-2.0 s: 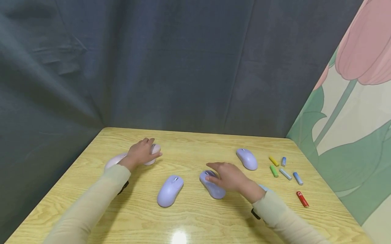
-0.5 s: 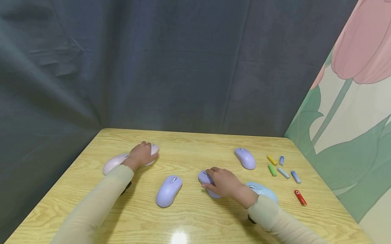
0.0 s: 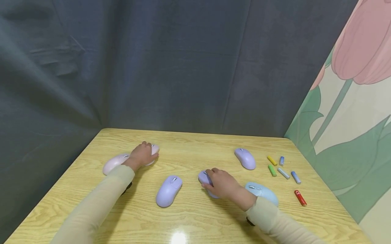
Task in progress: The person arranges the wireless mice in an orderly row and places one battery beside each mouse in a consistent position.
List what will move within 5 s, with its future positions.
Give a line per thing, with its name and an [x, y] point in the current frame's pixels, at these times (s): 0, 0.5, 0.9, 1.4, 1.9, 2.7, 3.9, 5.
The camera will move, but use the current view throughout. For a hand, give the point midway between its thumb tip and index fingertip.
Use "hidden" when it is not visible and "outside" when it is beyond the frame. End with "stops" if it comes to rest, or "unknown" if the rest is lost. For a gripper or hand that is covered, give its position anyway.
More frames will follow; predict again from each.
pale pink wireless mouse: [151, 154] [151, 153] [156, 151] [163, 145] [166, 143] stops
purple wireless mouse: [210, 184] [209, 184] [209, 185] [209, 184] [209, 184] [209, 183] [208, 182] [206, 168]
left hand: [158, 150] [158, 150] [162, 147] [169, 142] stops
right hand: [209, 179] [209, 180] [209, 180] [209, 180] [209, 180] [209, 179] [210, 178] [208, 164]

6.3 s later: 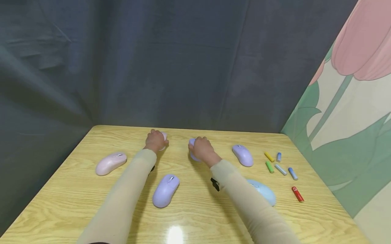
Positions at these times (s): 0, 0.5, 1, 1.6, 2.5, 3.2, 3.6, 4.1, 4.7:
right hand: [198, 144] [199, 140] [199, 141] [199, 141] [199, 141] [199, 138] [206, 134] [218, 134] [236, 138]

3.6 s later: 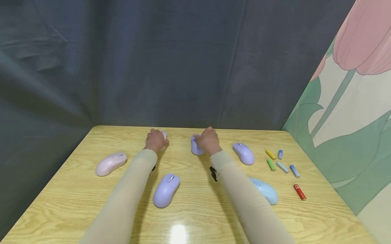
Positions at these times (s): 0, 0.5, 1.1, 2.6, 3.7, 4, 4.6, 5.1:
purple wireless mouse: [243, 153] [243, 153] [243, 153] [243, 154] [233, 146] stops
right hand: [207, 133] [218, 133] [236, 136] [243, 148] [235, 140] stops

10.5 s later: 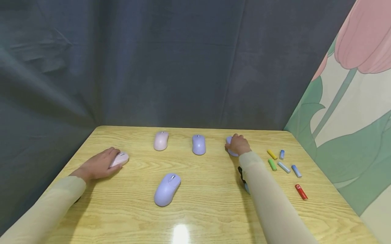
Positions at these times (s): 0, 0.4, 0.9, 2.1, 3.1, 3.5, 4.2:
pale pink wireless mouse: [114, 163] [115, 163] [126, 161] [147, 163] [150, 163] stops
left hand: [125, 159] [126, 160] [135, 157] [154, 160] stops

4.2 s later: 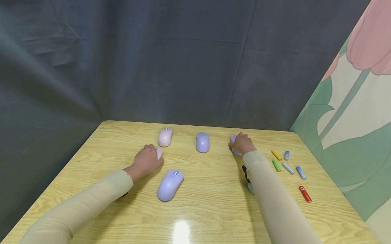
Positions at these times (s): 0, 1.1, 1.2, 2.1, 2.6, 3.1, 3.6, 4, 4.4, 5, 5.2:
purple wireless mouse: [170, 185] [170, 185] [170, 185] [170, 185] [170, 185] [169, 185] [168, 186] [172, 185] [173, 185] [177, 182] [180, 179]
right hand: [240, 140] [233, 135] [229, 137] [190, 170] [177, 183] [173, 184] [172, 183] [177, 183] [177, 180] [181, 180] [184, 177]

